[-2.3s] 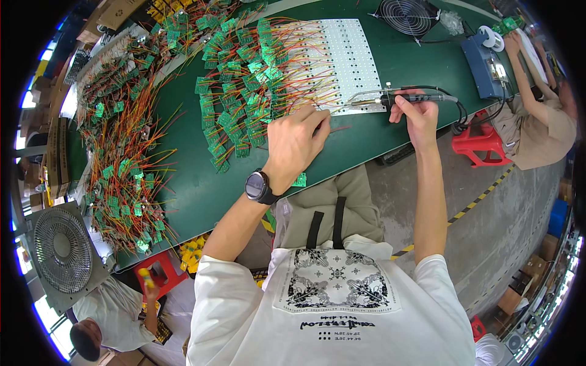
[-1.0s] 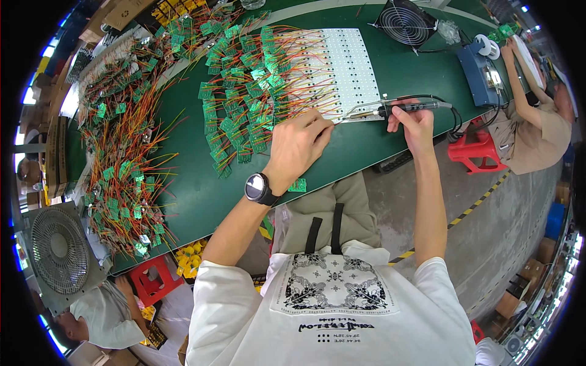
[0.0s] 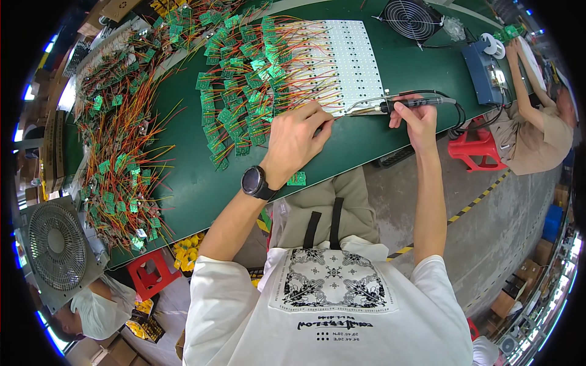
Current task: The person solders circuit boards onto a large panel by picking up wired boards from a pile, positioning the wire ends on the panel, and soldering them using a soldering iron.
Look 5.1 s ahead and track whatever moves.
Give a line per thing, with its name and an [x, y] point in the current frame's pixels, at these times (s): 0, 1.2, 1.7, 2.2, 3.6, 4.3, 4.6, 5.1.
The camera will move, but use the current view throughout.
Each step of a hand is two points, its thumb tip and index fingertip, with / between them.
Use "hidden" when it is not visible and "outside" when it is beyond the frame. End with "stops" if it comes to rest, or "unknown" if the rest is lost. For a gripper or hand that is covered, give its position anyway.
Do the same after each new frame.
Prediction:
soldering iron with solder feeder: [401, 104] [401, 104] [413, 97] [426, 94] [420, 89] [423, 95] [424, 95] [427, 98]
large white LED panel: [340, 68] [340, 68] [340, 68] [335, 68] [340, 90] stops
small circuit board with red and yellow wires: hidden hidden hidden hidden [134, 166] [206, 31] [232, 15] [315, 21]
left hand: [328, 122]/[327, 120] [326, 122]/[325, 118] [330, 121]/[330, 113] [393, 140]/[373, 100] [134, 163]/[125, 159] [214, 39]/[211, 41] [231, 13]/[233, 13] [315, 13]/[315, 0]
right hand: [397, 104]/[395, 98] [393, 104]/[392, 99] [405, 97]/[404, 91] [423, 91]/[421, 87] [421, 89]/[418, 85] [424, 94]/[420, 89] [425, 93]/[421, 88] [429, 95]/[425, 89]

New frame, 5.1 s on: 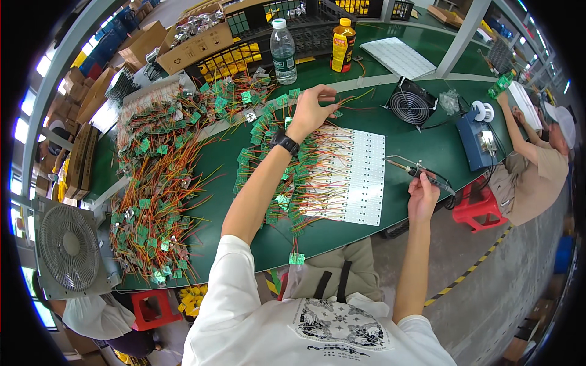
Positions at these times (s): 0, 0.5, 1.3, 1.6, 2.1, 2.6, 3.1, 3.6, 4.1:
soldering iron with solder feeder: [423, 176] [425, 175] [426, 173] [428, 171] [420, 174] [423, 175] [426, 176] [430, 143] [416, 140]
small circuit board with red and yellow wires: [335, 112] [337, 121] [334, 117] [337, 117] [335, 118] [339, 110] [366, 126] [334, 116] [334, 116]
left hand: [335, 104]/[335, 93] [328, 121]/[332, 111] [296, 129]/[297, 117] [301, 106]/[294, 108] [303, 110]/[310, 106] [338, 99]/[339, 105] [364, 127]/[362, 127] [357, 135]/[354, 134] [358, 133]/[355, 133]
right hand: [424, 173]/[422, 168] [426, 174]/[423, 167] [428, 172]/[426, 166] [432, 171]/[430, 165] [423, 172]/[421, 167] [426, 174]/[423, 169] [429, 175]/[427, 169] [428, 142]/[425, 141] [409, 137]/[408, 135]

